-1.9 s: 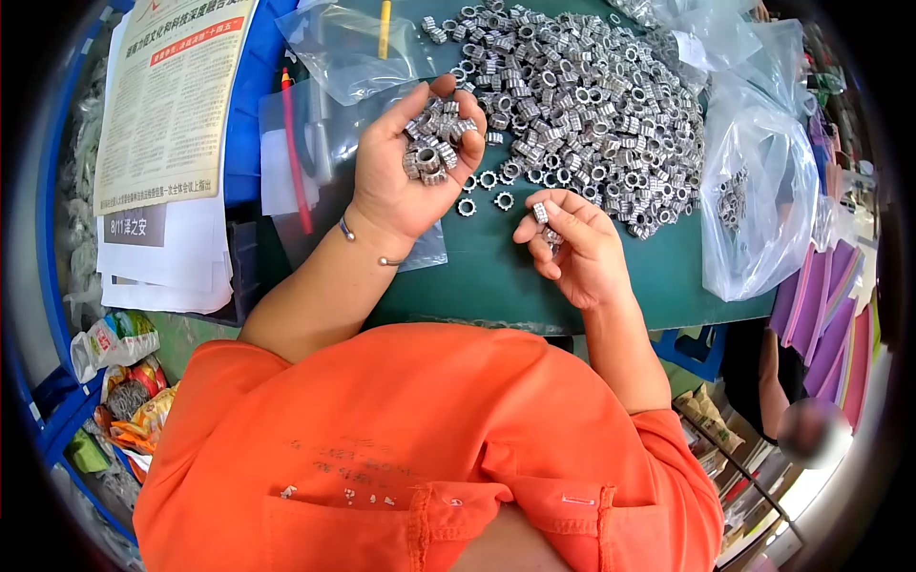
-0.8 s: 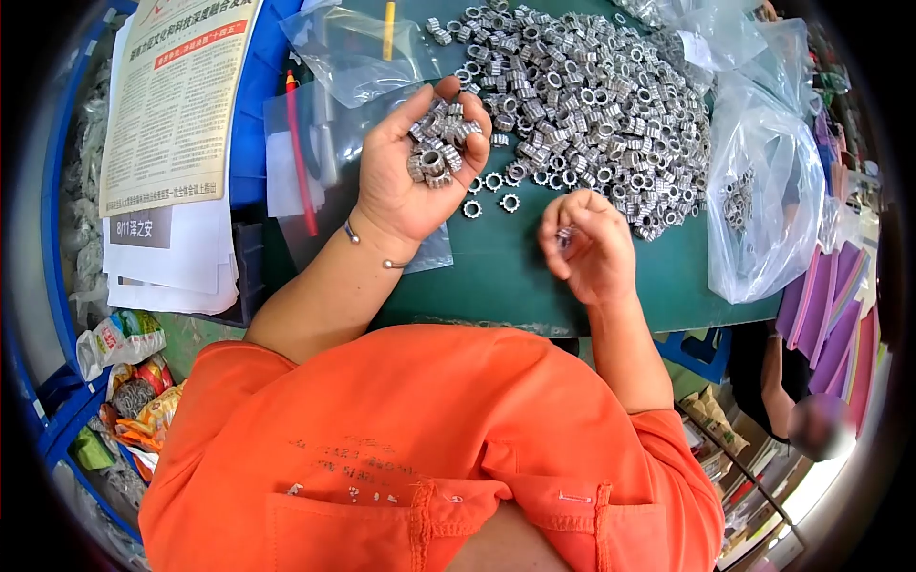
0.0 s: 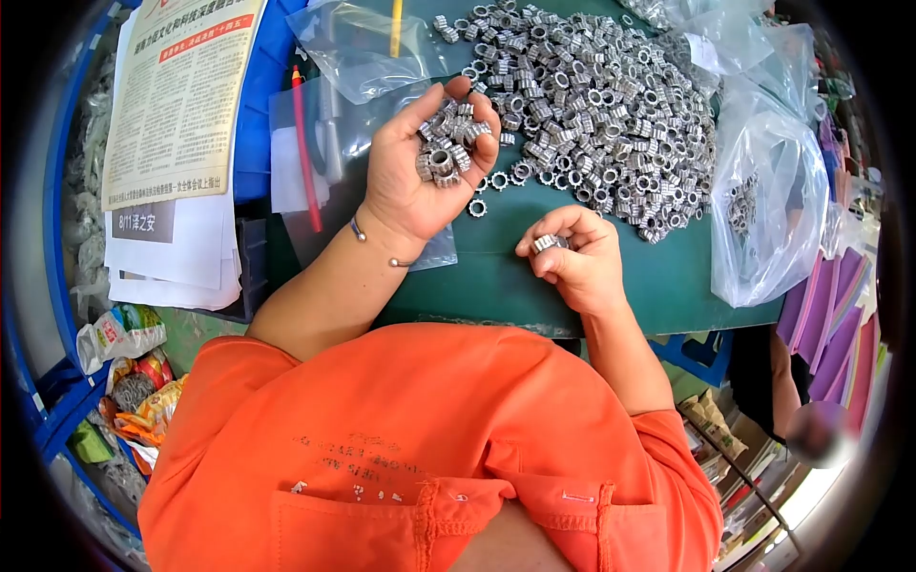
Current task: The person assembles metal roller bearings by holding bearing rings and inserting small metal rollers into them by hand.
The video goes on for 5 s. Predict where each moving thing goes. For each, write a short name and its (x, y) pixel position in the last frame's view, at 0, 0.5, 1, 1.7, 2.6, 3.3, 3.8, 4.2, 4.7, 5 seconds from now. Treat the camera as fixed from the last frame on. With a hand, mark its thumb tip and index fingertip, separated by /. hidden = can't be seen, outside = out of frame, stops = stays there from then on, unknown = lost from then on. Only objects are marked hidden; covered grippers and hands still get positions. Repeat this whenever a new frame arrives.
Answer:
large handful of metal roller bearings: (449, 143) (471, 153) (489, 168) (481, 165) (486, 173) (485, 169) (482, 169) (488, 176) stops
small handful of metal roller bearings: (561, 242) hidden hidden hidden (580, 200) (551, 204) (551, 220) (562, 210) (595, 215) (564, 189)
smooth metal ring: hidden hidden hidden (548, 247) (520, 284) stops
small metal roller bearing: (544, 243) (575, 239) hidden hidden hidden hidden hidden hidden hidden hidden
left hand: (433, 88)/(459, 82) (449, 99)/(486, 94) (466, 108)/(522, 102) (461, 106)/(511, 96) (473, 114)/(521, 106) (469, 111)/(518, 103) (465, 113)/(516, 99) (474, 115)/(526, 108) stops
right hand: (530, 257)/(543, 232) (577, 242)/(570, 228) (565, 188)/(557, 174) (553, 239)/(545, 223) (533, 193)/(569, 156) (513, 198)/(522, 180) (514, 212)/(534, 185) (515, 206)/(564, 168) (585, 187)/(587, 172) (525, 178)/(538, 153)

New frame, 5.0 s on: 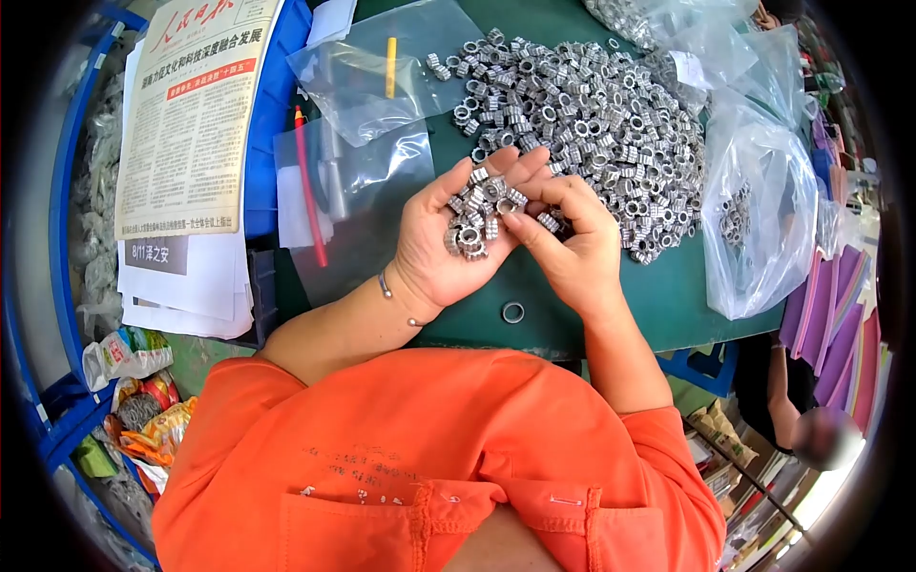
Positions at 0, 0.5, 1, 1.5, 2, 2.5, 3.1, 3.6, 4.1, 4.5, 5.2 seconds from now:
small handful of metal roller bearings: (551, 222) (562, 226) (563, 230) (562, 232) (558, 234) (584, 244) hidden hidden (582, 218) (573, 224) (579, 226)
right hand: (514, 212)/(525, 189) (528, 227)/(542, 214) (529, 229)/(535, 213) (538, 223)/(545, 204) (522, 226)/(556, 210) (558, 228)/(571, 219) (555, 238)/(537, 219) (546, 239)/(545, 220) (544, 214)/(544, 200) (540, 210)/(539, 189) (553, 221)/(549, 197)

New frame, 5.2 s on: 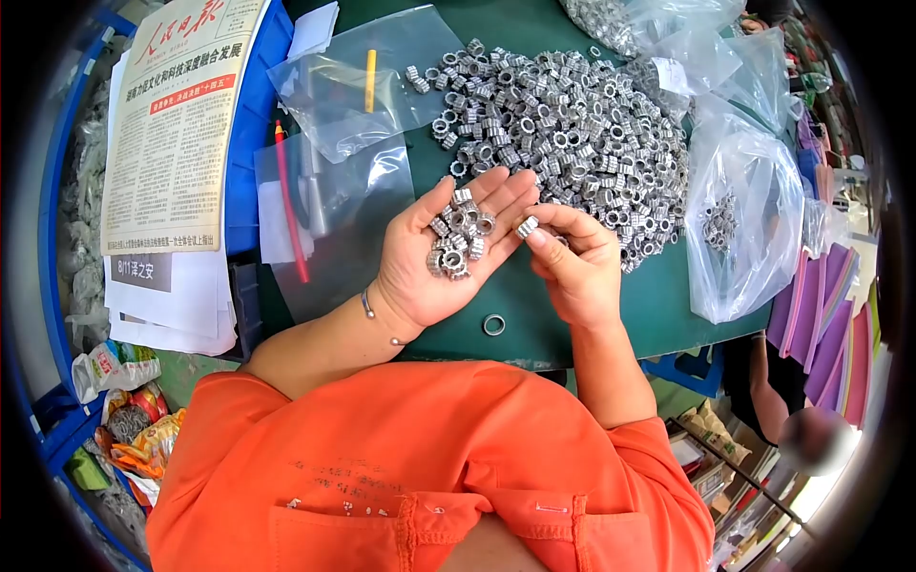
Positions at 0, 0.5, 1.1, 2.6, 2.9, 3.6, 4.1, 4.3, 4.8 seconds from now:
large handful of metal roller bearings: (458, 235) (459, 235) (435, 219) (443, 220) (440, 222) (437, 218) (412, 210) (441, 230) (416, 188)
small handful of metal roller bearings: (558, 239) hidden hidden (537, 228) (535, 228) (520, 209) (511, 197) (514, 215) (489, 200)
right hand: (532, 234)/(528, 210) (550, 225)/(541, 210) (573, 156)/(551, 154) (546, 213)/(525, 217) (546, 214)/(519, 216) (534, 208)/(521, 207) (506, 199)/(516, 182) (518, 199)/(525, 192) (497, 197)/(501, 197)

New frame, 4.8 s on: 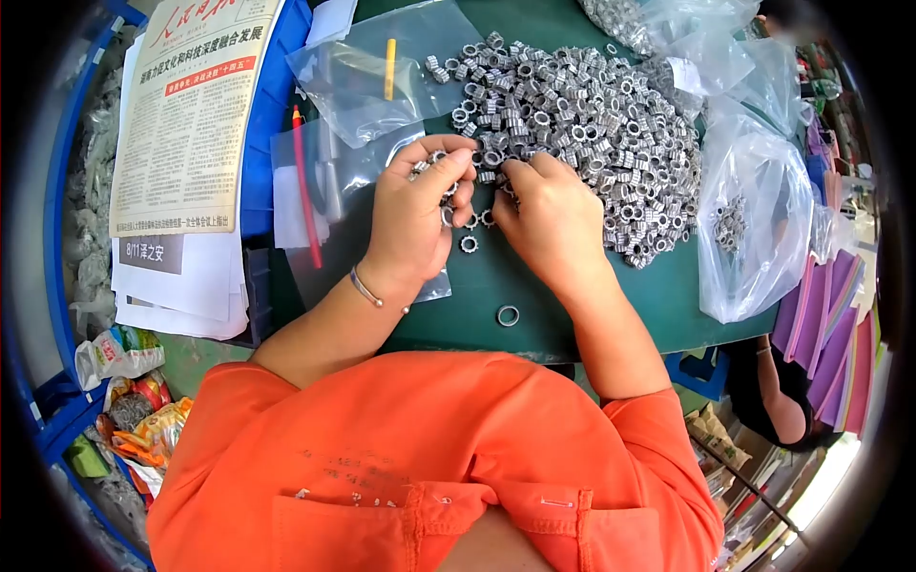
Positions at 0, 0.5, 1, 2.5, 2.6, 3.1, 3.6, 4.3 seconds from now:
large handful of metal roller bearings: (437, 174) (460, 184) (468, 190) (449, 180) (449, 179) (495, 223) (497, 225) (471, 195)
small handful of metal roller bearings: (508, 190) (518, 217) (540, 212) hidden hidden (579, 240) (583, 241) (544, 230)
small metal roller bearing: hidden hidden hidden (527, 231) (527, 230) (547, 223) (553, 226) hidden
left hand: (459, 154)/(467, 144) (499, 186)/(498, 176) (515, 191)/(508, 183) (497, 173)/(493, 175) (490, 169)/(488, 167) (534, 232)/(535, 218) (534, 228)/(540, 212) (514, 199)/(512, 186)
right hand: (516, 187)/(520, 187) (532, 205)/(534, 199) (516, 216)/(531, 197) (578, 236)/(569, 230) (537, 240)/(539, 231) (549, 240)/(564, 224) (556, 236)/(564, 220) (532, 219)/(538, 208)

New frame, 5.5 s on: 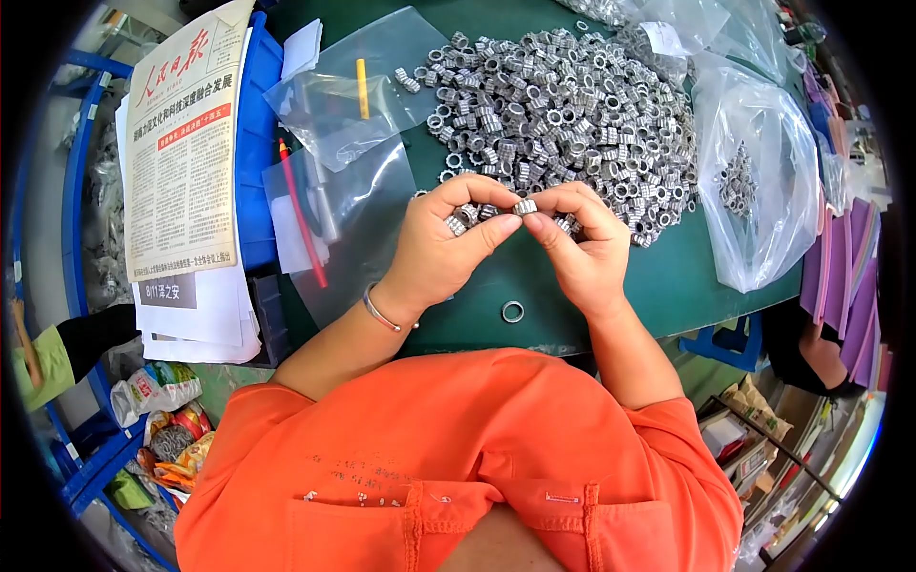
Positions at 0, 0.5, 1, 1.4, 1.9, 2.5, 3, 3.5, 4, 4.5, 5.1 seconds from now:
large handful of metal roller bearings: (468, 217) (468, 213) (475, 220) (475, 224) (475, 225) (416, 182) (464, 212) (383, 184) (395, 174) (445, 202) (453, 209)
small handful of metal roller bearings: (564, 223) (562, 229) (565, 224) (560, 218) hidden hidden (560, 216) (545, 231) (503, 211) (532, 213) (544, 208)
left hand: (510, 217)/(513, 203) (510, 212)/(512, 207) (517, 225)/(515, 206) (515, 226)/(512, 213) (518, 220)/(513, 213) (448, 161)/(448, 161) (503, 216)/(505, 202) (405, 141)/(414, 137) (429, 159)/(433, 150) (484, 208)/(482, 192) (491, 211)/(482, 199)
right hand: (529, 221)/(536, 205) (527, 223)/(536, 207) (533, 217)/(532, 200) (535, 220)/(533, 197) (536, 219)/(526, 204) (500, 232)/(501, 211) (522, 214)/(531, 196) (547, 215)/(535, 200) (481, 220)/(480, 199) (505, 211)/(498, 197) (516, 205)/(512, 188)

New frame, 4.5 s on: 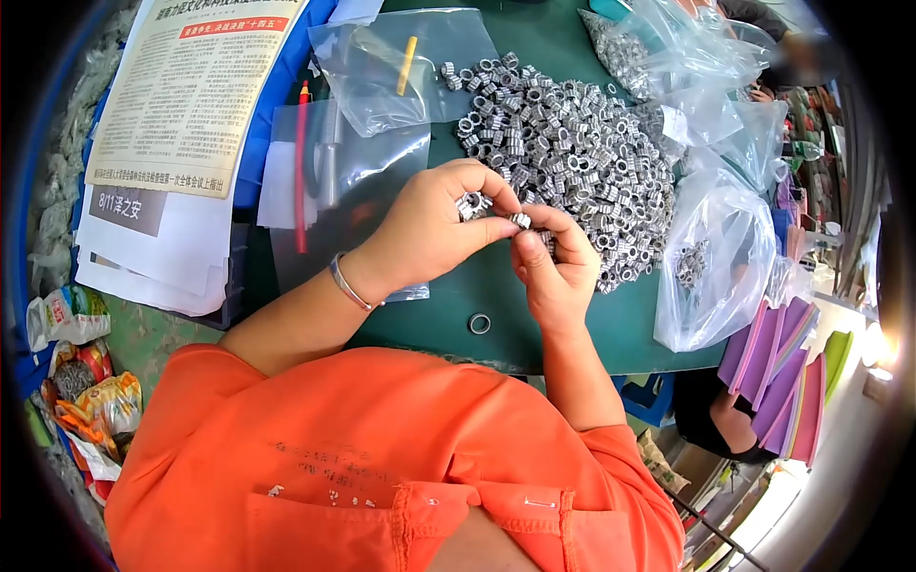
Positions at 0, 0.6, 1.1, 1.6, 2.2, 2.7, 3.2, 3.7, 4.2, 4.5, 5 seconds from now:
large handful of metal roller bearings: (472, 206) (478, 216) (445, 174) (444, 171) (478, 225) (428, 161) (455, 206) (475, 242) (479, 231) (487, 241) (486, 241)
small handful of metal roller bearings: (544, 240) (552, 239) (538, 264) (509, 253) (531, 276) (494, 270) (536, 270) (540, 282) (542, 283) (527, 282) (546, 257)
small metal roller bearing: (455, 255) (455, 255) (455, 255) (455, 255) (455, 255) (455, 255) (528, 240) (529, 250) (541, 246) (529, 242) (527, 239)
small metal roller bearing: (467, 237) (467, 237) (467, 237) (482, 245) (519, 244) hidden hidden hidden hidden hidden hidden
left hand: (507, 224)/(510, 209) (511, 228)/(509, 215) (501, 182)/(494, 175) (487, 176)/(483, 165) (505, 243)/(515, 230) (480, 160)/(476, 159) (457, 223)/(460, 207) (467, 253)/(477, 238) (500, 246)/(502, 229) (518, 249)/(519, 233) (516, 247)/(517, 236)
right hand: (521, 232)/(517, 217) (529, 229)/(528, 212) (564, 243)/(545, 220) (487, 253)/(490, 238) (533, 232)/(521, 232) (463, 267)/(470, 250) (545, 241)/(532, 224) (532, 259)/(523, 233) (548, 249)/(528, 227) (533, 246)/(516, 218) (526, 251)/(528, 225)

